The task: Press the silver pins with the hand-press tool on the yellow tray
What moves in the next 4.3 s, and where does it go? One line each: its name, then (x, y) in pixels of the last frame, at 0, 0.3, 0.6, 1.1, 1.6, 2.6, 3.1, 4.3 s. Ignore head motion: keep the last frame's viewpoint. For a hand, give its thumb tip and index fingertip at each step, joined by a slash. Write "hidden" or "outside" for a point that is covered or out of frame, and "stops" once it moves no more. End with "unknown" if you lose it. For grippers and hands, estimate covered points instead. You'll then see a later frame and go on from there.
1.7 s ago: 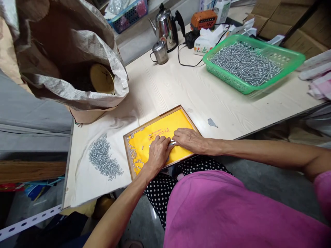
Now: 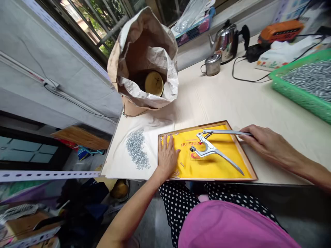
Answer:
silver hand-press pliers: (213, 146) (201, 159) (201, 161) (200, 157) (199, 152) (199, 153) hidden (200, 155)
small silver pin: hidden hidden hidden (156, 141) (193, 162) (195, 165) (197, 167) (198, 169)
left hand: (179, 150)/(177, 141) (143, 142)/(142, 142) (144, 141)/(144, 142) (158, 142)/(158, 142) (198, 161)/(191, 165) (202, 164)/(193, 169) (205, 168)/(192, 174) (199, 167)/(195, 173)
right hand: (240, 136)/(240, 136) (220, 143)/(222, 145) (212, 142)/(212, 142) (211, 165)/(212, 166) (212, 153)/(214, 157) (213, 157)/(211, 159) unknown

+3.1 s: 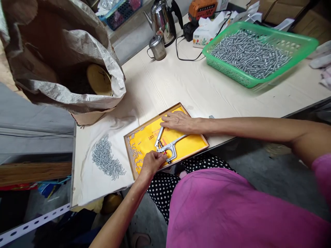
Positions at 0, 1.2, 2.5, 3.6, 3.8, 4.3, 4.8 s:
small silver pin: hidden hidden hidden (145, 152) (161, 152) stops
left hand: (172, 155)/(164, 164) (169, 155)/(166, 162) (172, 148)/(175, 146) (142, 152)/(143, 152) (161, 152)/(161, 154) (163, 151)/(163, 155) (163, 152)/(161, 157)

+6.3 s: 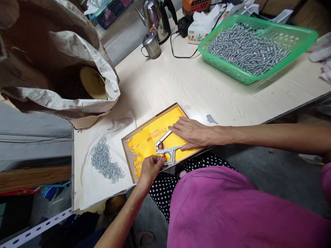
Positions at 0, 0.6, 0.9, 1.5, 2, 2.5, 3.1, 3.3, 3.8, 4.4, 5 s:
silver hand-press pliers: (168, 146) (163, 143) (164, 142) (160, 144) (160, 147) (158, 146) (165, 139) stops
small silver pin: hidden hidden hidden hidden hidden (141, 153) (159, 150) (161, 149) (163, 151) stops
left hand: (167, 157)/(164, 166) (165, 146)/(161, 135) (164, 146)/(163, 143) (163, 149)/(164, 149) (107, 161)/(112, 164) (138, 153)/(140, 155) (158, 152)/(159, 154) (160, 150)/(161, 154) (163, 151)/(162, 157) (163, 153)/(160, 158) (168, 150)/(162, 157)
right hand: (179, 148)/(169, 132) (169, 144)/(161, 134) (168, 139)/(168, 140) (165, 125)/(166, 127) (167, 125)/(165, 128) (165, 126)/(165, 127) (169, 118)/(170, 119) (169, 118)/(170, 119) (169, 118)/(169, 120) (168, 118)/(169, 119) (176, 140)/(165, 122)

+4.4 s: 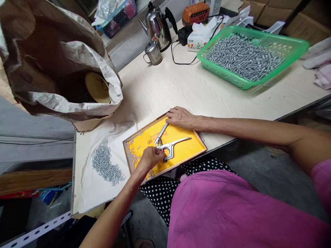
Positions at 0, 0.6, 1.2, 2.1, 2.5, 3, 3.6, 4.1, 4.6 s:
silver hand-press pliers: (167, 142) (166, 142) (167, 142) (169, 137) (160, 148) (161, 146) (161, 147) (159, 149) (159, 145)
left hand: (163, 155)/(161, 160) (169, 152)/(163, 160) (167, 150)/(163, 147) (172, 142)/(171, 138) (158, 155)/(160, 151) (114, 169)/(120, 168) (116, 166)/(118, 166) (154, 165)/(157, 166) (146, 160)/(147, 162)
right hand: (169, 121)/(170, 122) (177, 143)/(166, 125) (178, 142)/(173, 133) (173, 141)/(173, 131) (165, 130)/(167, 131) (165, 131)/(168, 132) (166, 130)/(167, 130) (164, 130)/(166, 131) (167, 128)/(167, 127)

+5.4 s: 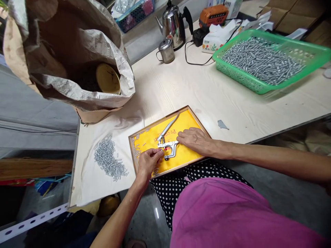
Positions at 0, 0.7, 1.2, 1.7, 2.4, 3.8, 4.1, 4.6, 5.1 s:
silver hand-press pliers: (169, 141) (169, 141) (169, 141) (171, 142) (178, 142) (167, 144) (173, 142) (173, 142) (174, 146)
small silver pin: hidden hidden hidden hidden hidden (134, 152) (164, 151) (165, 151) (169, 158)
left hand: (166, 150)/(162, 154) (172, 153)/(164, 159) (172, 153)/(164, 159) (169, 150)/(164, 154) (180, 144)/(177, 142) (134, 153)/(134, 154) (165, 152)/(163, 154) (167, 153)/(164, 158) (174, 160)/(167, 164)
right hand: (181, 140)/(181, 144) (181, 143)/(179, 142) (180, 145)/(172, 127) (180, 144)/(179, 133) (182, 139)/(181, 140) (177, 124)/(179, 126) (182, 122)/(186, 124) (182, 122)/(184, 124) (182, 141)/(178, 128)

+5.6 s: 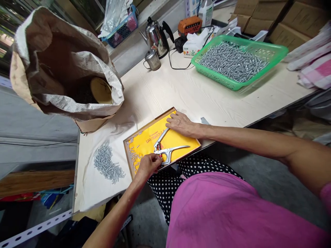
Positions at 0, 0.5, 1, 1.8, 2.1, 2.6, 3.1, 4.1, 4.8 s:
silver hand-press pliers: (165, 147) (164, 146) (165, 147) (167, 144) (166, 138) (161, 139) (160, 144) stops
left hand: (162, 159)/(160, 163) (163, 159)/(160, 164) (162, 158)/(160, 166) (172, 146)/(167, 134) (168, 138)/(167, 138) (171, 145)/(167, 145) (114, 167)/(118, 171) (155, 153)/(154, 157) (155, 156)/(155, 160)
right hand: (170, 126)/(169, 129) (163, 124)/(165, 126) (172, 139)/(169, 128) (173, 145)/(171, 136) (169, 134)/(170, 136) (164, 124)/(166, 125) (165, 123)/(165, 126) (164, 123)/(163, 124) (172, 147)/(164, 127)

